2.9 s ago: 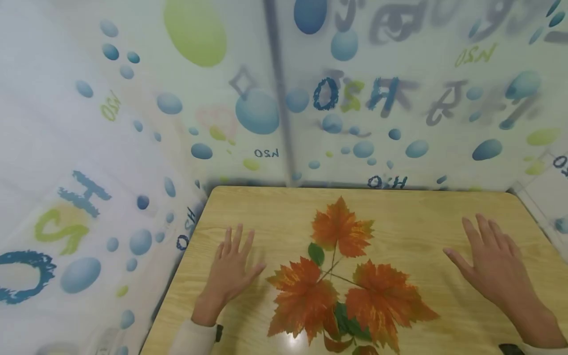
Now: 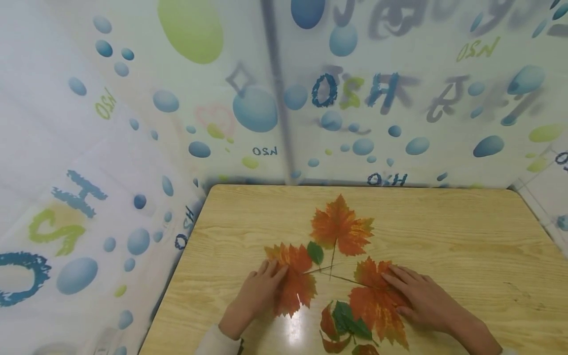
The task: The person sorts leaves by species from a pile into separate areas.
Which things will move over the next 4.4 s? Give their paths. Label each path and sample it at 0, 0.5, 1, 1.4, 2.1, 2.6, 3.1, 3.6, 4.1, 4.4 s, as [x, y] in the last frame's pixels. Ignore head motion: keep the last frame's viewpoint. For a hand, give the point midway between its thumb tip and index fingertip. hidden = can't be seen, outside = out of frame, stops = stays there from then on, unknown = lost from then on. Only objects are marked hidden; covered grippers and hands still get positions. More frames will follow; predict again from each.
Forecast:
orange maple leaf: [289, 277] [283, 266] [281, 262] [275, 257] [264, 255] [261, 251] [251, 245] [247, 240] stops
orange maple leaf: [382, 297] [382, 297] [382, 297] [382, 297] [382, 297] [382, 297] [386, 294] [392, 290] [398, 284] [400, 279]
left hand: [278, 279] [265, 264] [268, 265] [267, 259] [266, 258] [261, 257] [249, 252] [243, 248] stops

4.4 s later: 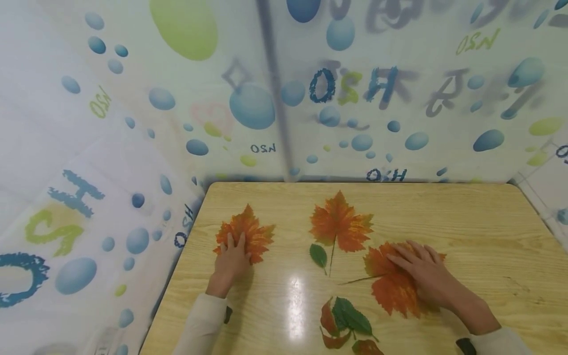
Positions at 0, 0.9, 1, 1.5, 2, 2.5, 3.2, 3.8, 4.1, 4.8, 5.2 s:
orange maple leaf: [399, 275] [400, 266] [400, 266] [400, 263] [399, 250] [406, 234] [406, 230] [401, 221] [385, 214] [319, 211] [297, 219]
right hand: [399, 268] [365, 277] [362, 277] [360, 284] [370, 282] [389, 274] [404, 270] [405, 261] [388, 257] [326, 252] [299, 257]

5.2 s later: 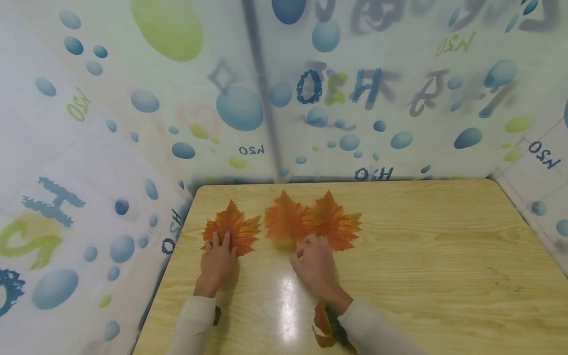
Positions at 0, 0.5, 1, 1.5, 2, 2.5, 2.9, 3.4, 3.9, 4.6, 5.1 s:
orange maple leaf: [288, 220] [276, 226] stops
small green leaf: [310, 255] [310, 255] [310, 255] [310, 255] [310, 255] [308, 256] [315, 262] [335, 273] [359, 279] [366, 275] [366, 275]
right hand: [291, 259] [276, 266] [274, 269] [274, 268] [313, 256] [314, 263] [321, 267] [340, 278] [366, 286] [346, 259] [321, 260]

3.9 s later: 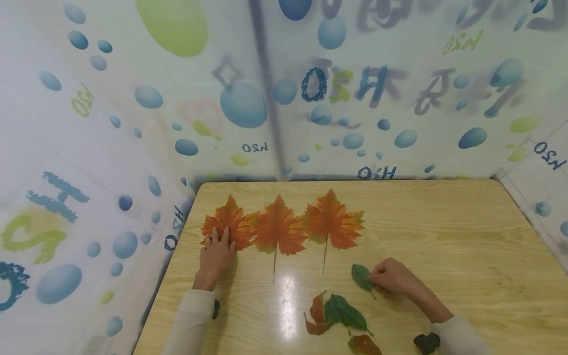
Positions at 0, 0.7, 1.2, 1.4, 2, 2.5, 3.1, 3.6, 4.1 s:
left hand: [226, 235] [225, 235] [222, 234] [221, 233] [219, 231] [220, 229] [278, 246] [277, 240] [264, 232]
right hand: [368, 284] [349, 257] [323, 259] [327, 257] [332, 255] [335, 251] [335, 253] [333, 257] [333, 259]

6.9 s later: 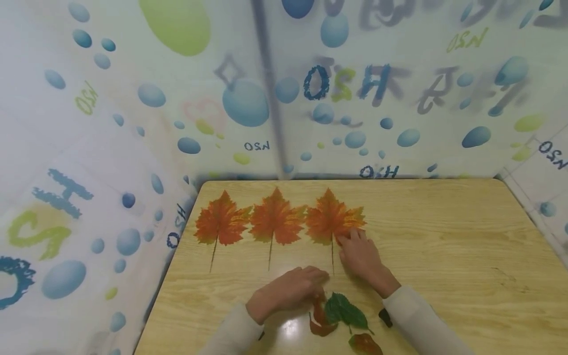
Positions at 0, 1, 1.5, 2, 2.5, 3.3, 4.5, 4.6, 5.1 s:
small red-green leaf: [319, 306] [305, 244] [306, 229] [283, 246] [246, 273] stops
small red-green leaf: [321, 328] [321, 328] [321, 328] [321, 328] [321, 328] [321, 328] [316, 315] [315, 307] [303, 270]
left hand: [315, 302] [302, 256] [304, 239] [273, 262] [237, 289] [236, 284] [309, 323] [307, 318] [293, 286]

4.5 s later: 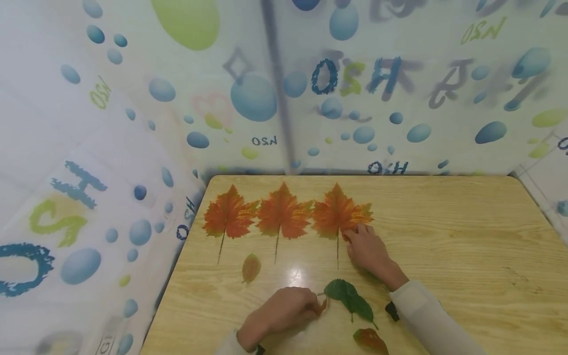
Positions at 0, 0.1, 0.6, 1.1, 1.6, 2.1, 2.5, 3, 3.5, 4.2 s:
small red-green leaf: [320, 308] [320, 301] [309, 263] [294, 253] [278, 259] [272, 265] stops
small red-brown leaf: [370, 341] [370, 341] [370, 341] [370, 341] [370, 341] [370, 341] [370, 341] [370, 341] [345, 313] [314, 277]
left hand: [314, 316] [312, 310] [299, 279] [285, 268] [269, 269] [261, 273] [298, 289] outside outside [316, 276]

